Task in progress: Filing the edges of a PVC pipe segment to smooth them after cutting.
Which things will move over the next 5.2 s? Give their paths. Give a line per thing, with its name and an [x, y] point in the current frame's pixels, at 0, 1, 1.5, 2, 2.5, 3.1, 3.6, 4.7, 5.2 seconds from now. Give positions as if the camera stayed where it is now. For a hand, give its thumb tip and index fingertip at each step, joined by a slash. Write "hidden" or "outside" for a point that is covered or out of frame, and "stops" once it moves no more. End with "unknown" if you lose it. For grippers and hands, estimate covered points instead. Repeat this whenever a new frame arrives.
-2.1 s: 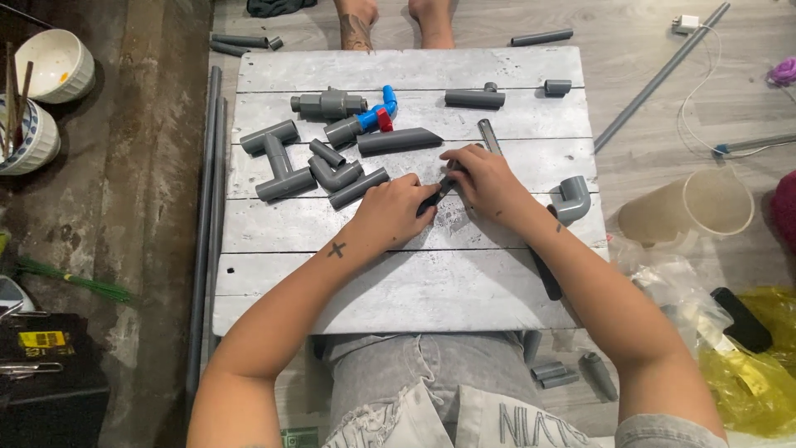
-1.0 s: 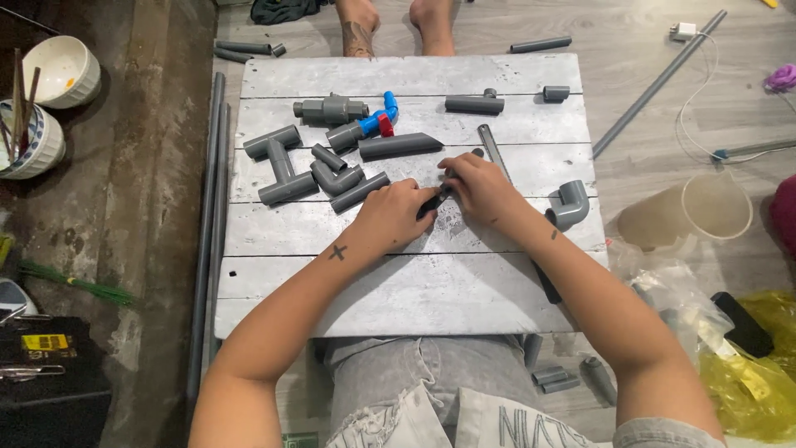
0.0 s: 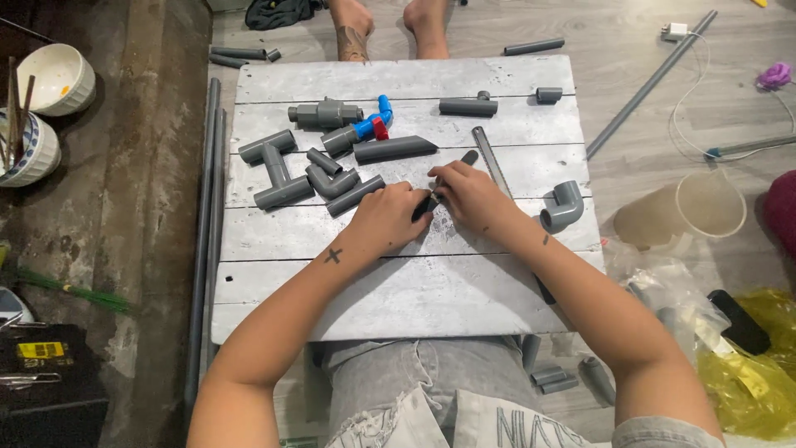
short grey PVC pipe segment: [440, 192] [451, 176] [436, 193] [452, 176] [460, 169] [455, 178] [443, 189] [457, 170] [453, 173]
right hand: [443, 183]/[434, 168] [449, 178]/[441, 162] [439, 192]/[429, 176] [450, 179]/[442, 164] [456, 177]/[448, 160] [455, 182]/[447, 165] [445, 190]/[436, 175] [453, 180]/[446, 164] [452, 182]/[443, 166]

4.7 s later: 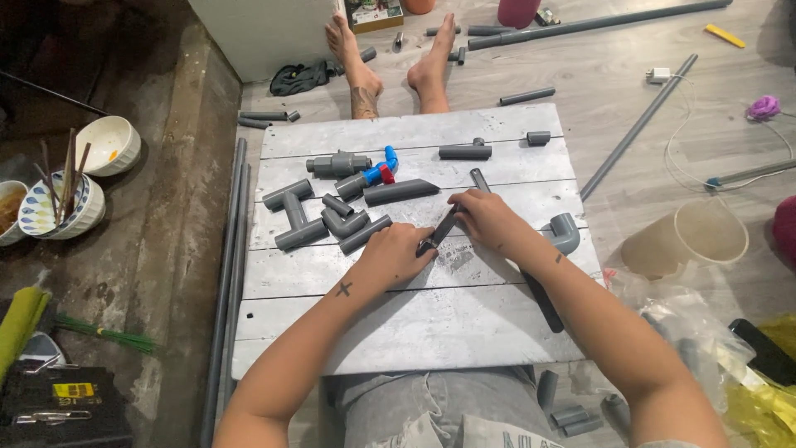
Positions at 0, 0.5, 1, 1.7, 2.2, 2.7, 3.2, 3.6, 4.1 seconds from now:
short grey PVC pipe segment: [459, 209] [455, 212] [444, 227] [461, 207] [450, 221] [441, 234] [449, 219] [450, 218] [460, 207]
right hand: [455, 218]/[448, 203] [454, 219]/[446, 205] [448, 226]/[439, 213] [457, 216]/[448, 202] [449, 225]/[440, 211] [443, 234]/[435, 219] [451, 225]/[443, 209] [451, 223]/[441, 209] [456, 218]/[448, 202]

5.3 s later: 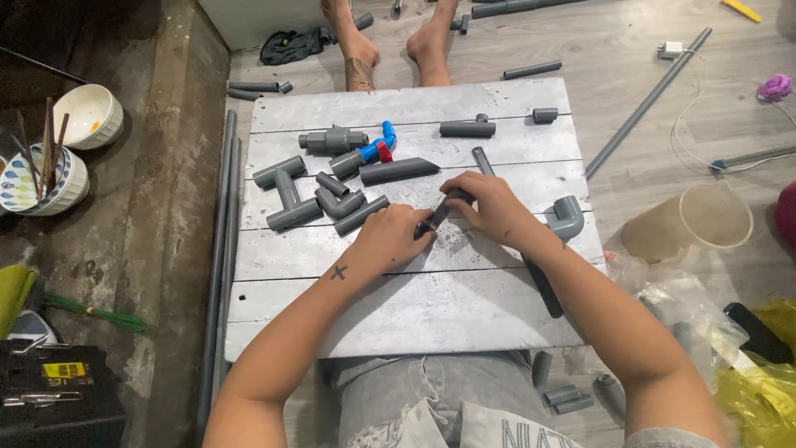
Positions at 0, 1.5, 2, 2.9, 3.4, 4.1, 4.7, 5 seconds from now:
short grey PVC pipe segment: [460, 195] [447, 191] [444, 192] [442, 192] [444, 189] [463, 181] stops
left hand: [429, 236]/[430, 215] [431, 199]/[435, 175] [434, 197]/[437, 180] [433, 195]/[436, 179] [431, 195]/[436, 181] [435, 226]/[436, 211] stops
right hand: [451, 203]/[442, 189] [449, 193]/[452, 187] [450, 193]/[451, 185] [446, 195]/[449, 188] [443, 198]/[452, 190] [463, 188]/[461, 171] stops

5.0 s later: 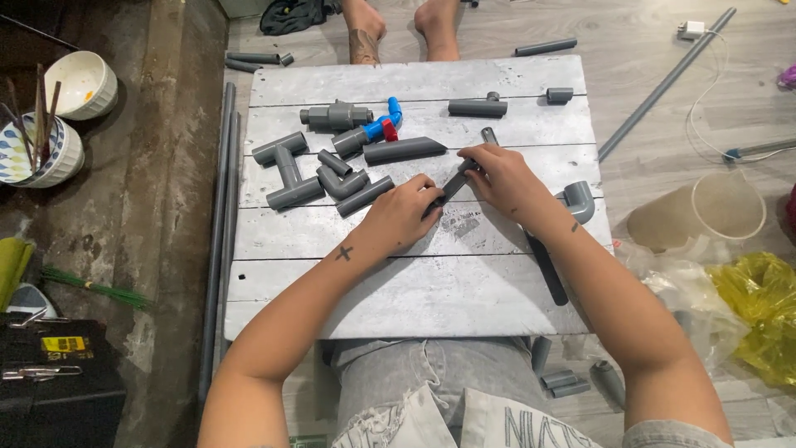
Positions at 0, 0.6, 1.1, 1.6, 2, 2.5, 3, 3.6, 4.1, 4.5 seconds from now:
short grey PVC pipe segment: [471, 163] [468, 164] [471, 166] [473, 162] [473, 164] [470, 162] [464, 173] [473, 161] [472, 160] [460, 177]
left hand: [436, 213]/[440, 196] [436, 213]/[440, 196] [437, 212]/[441, 196] [437, 212]/[440, 196] [438, 213]/[441, 198] [438, 215]/[439, 199] [439, 217]/[440, 200] [439, 215]/[442, 199] [438, 214]/[438, 201] [434, 212]/[429, 210]

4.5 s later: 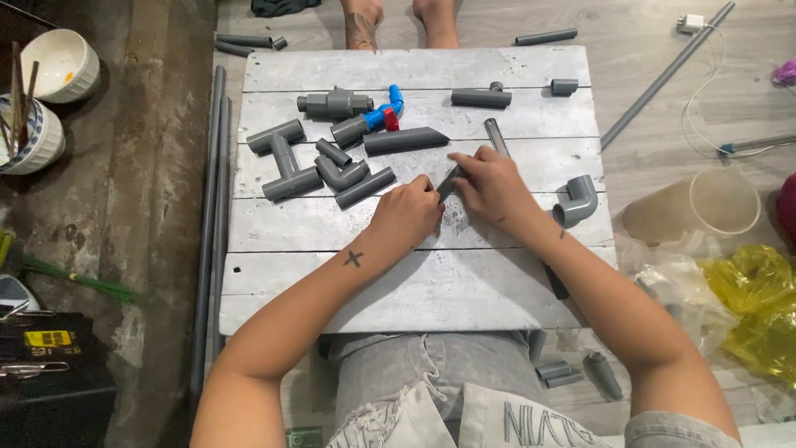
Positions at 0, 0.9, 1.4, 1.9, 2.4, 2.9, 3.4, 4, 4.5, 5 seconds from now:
short grey PVC pipe segment: [461, 172] [449, 183] [450, 185] [466, 169] [462, 171] [450, 172] [452, 175] [442, 186] [441, 187] [428, 185]
flat black file: [448, 184] [444, 189] [446, 185] [449, 187] [439, 202] stops
left hand: [435, 207]/[429, 204] [433, 202]/[431, 186] [433, 202]/[432, 185] [438, 207]/[433, 187] [454, 178]/[456, 148] [454, 182]/[451, 161] [450, 182]/[454, 166] [439, 176]/[455, 175] [439, 179]/[455, 179] [423, 173]/[449, 178]
right hand: [461, 173]/[456, 148] [452, 190]/[445, 166] [452, 191]/[443, 167] [462, 172]/[457, 151] [452, 180]/[466, 168] [456, 176]/[460, 145] [466, 169]/[469, 167] [454, 182]/[449, 170] [472, 161]/[468, 163] [458, 185]/[448, 173]

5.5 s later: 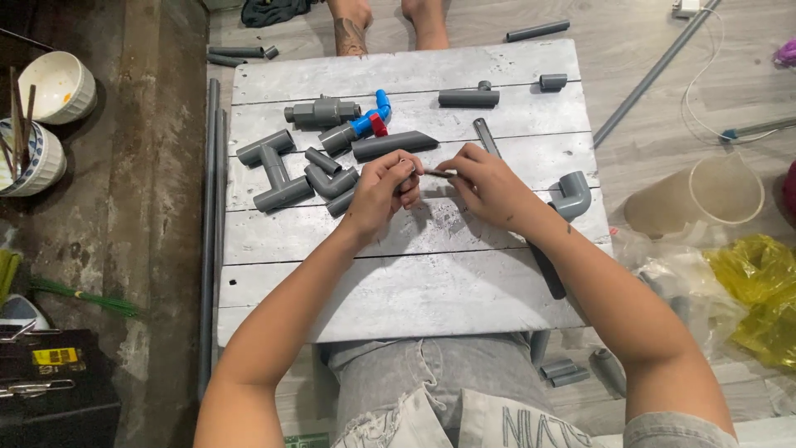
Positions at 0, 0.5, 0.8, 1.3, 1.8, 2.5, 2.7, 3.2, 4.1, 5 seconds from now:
short grey PVC pipe segment: [405, 177] [401, 169] [400, 165] [412, 173] [403, 164] [406, 176] [393, 163] [404, 170] [404, 171] [395, 171]
flat black file: [439, 173] [459, 145] [446, 154] [431, 159] [438, 171] [433, 172] [431, 169] [434, 170] [429, 168] [440, 159]
left hand: [409, 163]/[422, 173] [418, 167]/[421, 160] [401, 167]/[417, 157] [419, 173]/[433, 167] [417, 160]/[427, 160] [421, 171]/[430, 179] [416, 162]/[425, 174] [418, 168]/[430, 170] [422, 170]/[432, 178] [423, 168]/[421, 170]
right hand: [453, 181]/[441, 171] [457, 163]/[453, 156] [478, 156]/[451, 156] [444, 179]/[435, 153] [439, 181]/[423, 146] [439, 181]/[420, 147] [441, 183]/[422, 148] [446, 185]/[421, 151] [450, 191]/[421, 151] [445, 182]/[437, 131]

